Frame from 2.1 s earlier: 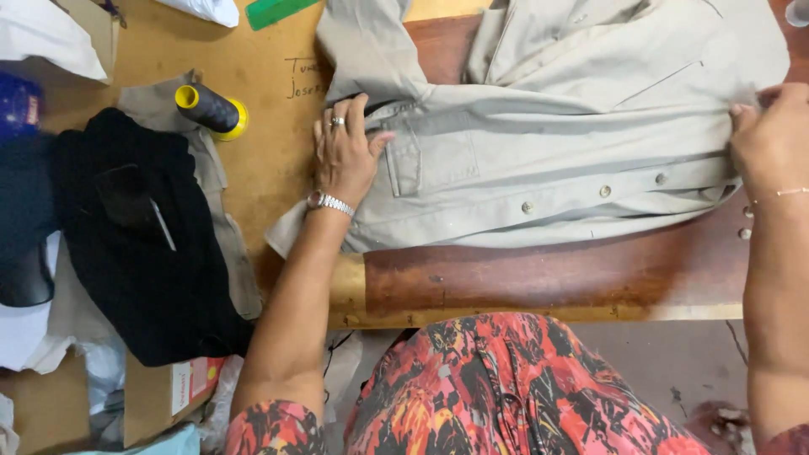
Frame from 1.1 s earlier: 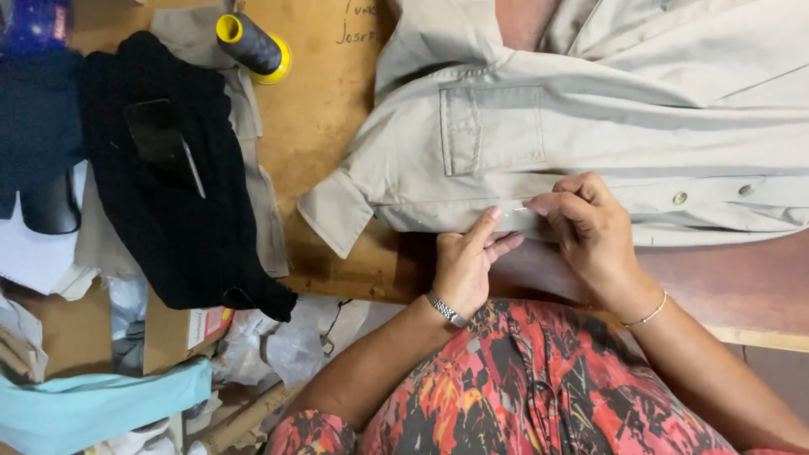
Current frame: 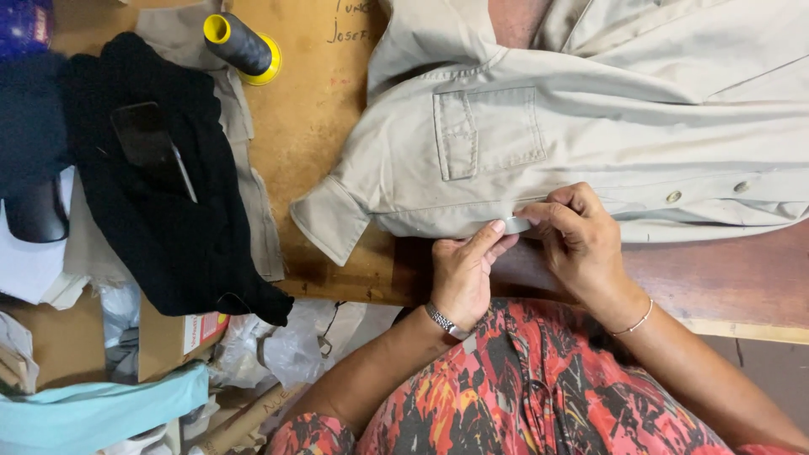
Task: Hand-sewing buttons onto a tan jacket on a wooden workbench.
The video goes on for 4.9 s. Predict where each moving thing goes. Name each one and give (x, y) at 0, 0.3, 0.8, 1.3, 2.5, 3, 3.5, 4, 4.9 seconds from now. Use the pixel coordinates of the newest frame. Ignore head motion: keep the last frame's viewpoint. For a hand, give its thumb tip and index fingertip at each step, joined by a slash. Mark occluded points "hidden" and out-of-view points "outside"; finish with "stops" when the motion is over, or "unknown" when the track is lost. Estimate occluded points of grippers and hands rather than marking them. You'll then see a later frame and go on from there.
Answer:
sewing needle: (513, 219) (513, 222) hidden hidden (627, 189) stops
small tan button: (794, 246) (794, 246) (794, 246) (794, 246) (794, 246) (631, 255) (499, 263) (516, 250) (536, 276)
left hand: (503, 226)/(494, 219) (506, 226)/(502, 222) (516, 224)/(505, 213) (498, 226)/(487, 249) (478, 244)/(482, 246) (500, 265)/(504, 259) (515, 260)/(529, 245) (514, 258)/(518, 248) (491, 283)/(494, 279)
right hand: (535, 210)/(522, 214) (525, 214)/(521, 215) (523, 225)/(516, 227) (667, 192)/(666, 197) outside (803, 248)/(806, 243) (595, 245)/(597, 234) (608, 192)/(608, 208) (558, 284)/(559, 272)

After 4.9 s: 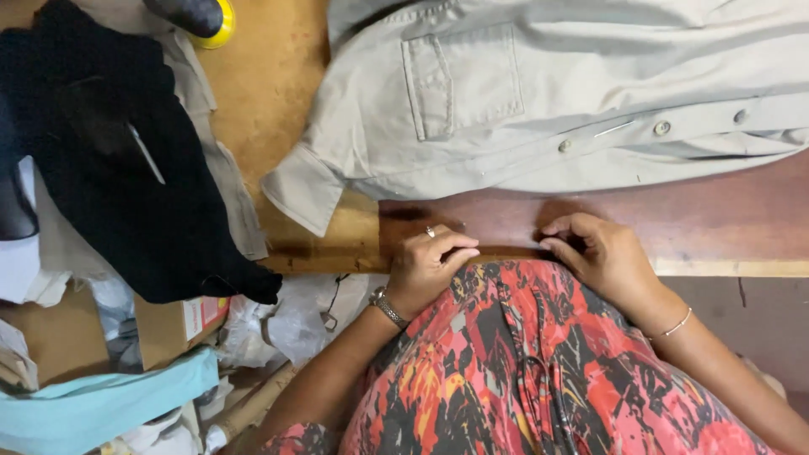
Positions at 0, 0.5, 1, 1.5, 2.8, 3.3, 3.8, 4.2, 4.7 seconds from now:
small tan button: (525, 233) (538, 248) (524, 246) (527, 217) (652, 175) (659, 166) (630, 174) (622, 175) (620, 185)
left hand: (477, 244)/(479, 239) (494, 252)/(497, 248) (503, 247)/(509, 240) (525, 221)/(527, 215) (453, 202)/(459, 191) (453, 190)/(447, 170) (437, 191)/(436, 176) (441, 193)/(439, 178) (443, 195)/(442, 180)
right hand: (549, 239)/(549, 227) (568, 260)/(567, 250) (528, 250)/(532, 245) (539, 218)/(541, 210) (666, 171)/(667, 174) (671, 164)/(672, 153) (647, 172)/(651, 162) (635, 177)/(643, 168) (633, 187)/(640, 180)

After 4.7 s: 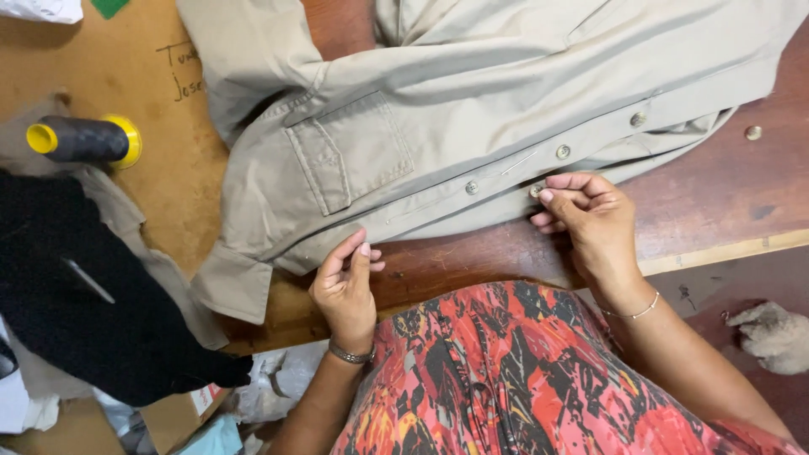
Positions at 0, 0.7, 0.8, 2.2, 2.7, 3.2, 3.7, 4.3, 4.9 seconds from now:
small tan button: (536, 191) (765, 135) (754, 133) stops
small tan button: (753, 133) (753, 133) (753, 133) (639, 121) (619, 117) (606, 146) hidden hidden hidden
left hand: (363, 247)/(359, 233) (382, 250)/(387, 246) (375, 251)/(381, 247) (366, 256)/(368, 255) (368, 254)/(368, 255) (399, 263)/(410, 278) (428, 281)/(429, 272) (356, 259)/(363, 255) (357, 253)/(363, 248)
right hand: (543, 193)/(551, 182) (787, 136)/(783, 128) (772, 132)/(770, 124) (646, 126)/(646, 118) (627, 116)/(627, 111) (606, 148)/(608, 146) (460, 235)/(451, 228) (467, 195)/(461, 191) (486, 199)/(483, 191)

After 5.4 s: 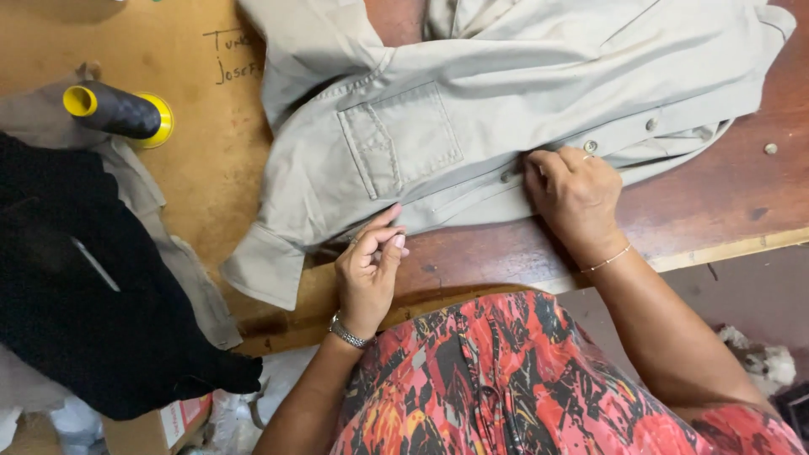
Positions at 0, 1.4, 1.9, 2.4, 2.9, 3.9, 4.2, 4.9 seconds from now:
tan jacket: (503, 104) (503, 104) (503, 104) (503, 104) (503, 104) (503, 104) (515, 106) (517, 114)
sewing needle: hidden hidden (566, 154) (442, 220) (456, 225) hidden hidden (466, 238)
small tan button: hidden hidden hidden (449, 229) (452, 233) (458, 211) (447, 222) (450, 225)
left hand: (398, 236)/(403, 233) (398, 236)/(402, 229) (401, 238)/(408, 234) (442, 231)/(451, 221) (446, 234)/(453, 223) (426, 259)/(426, 271) (436, 219)/(443, 234) (443, 229)/(441, 221)
right hand: (534, 165)/(535, 161) (515, 195)/(513, 186) (551, 187)/(560, 179) (467, 220)/(462, 219) (470, 217)/(464, 224) (597, 272)/(588, 259) (605, 231)/(582, 243) (455, 229)/(450, 218)

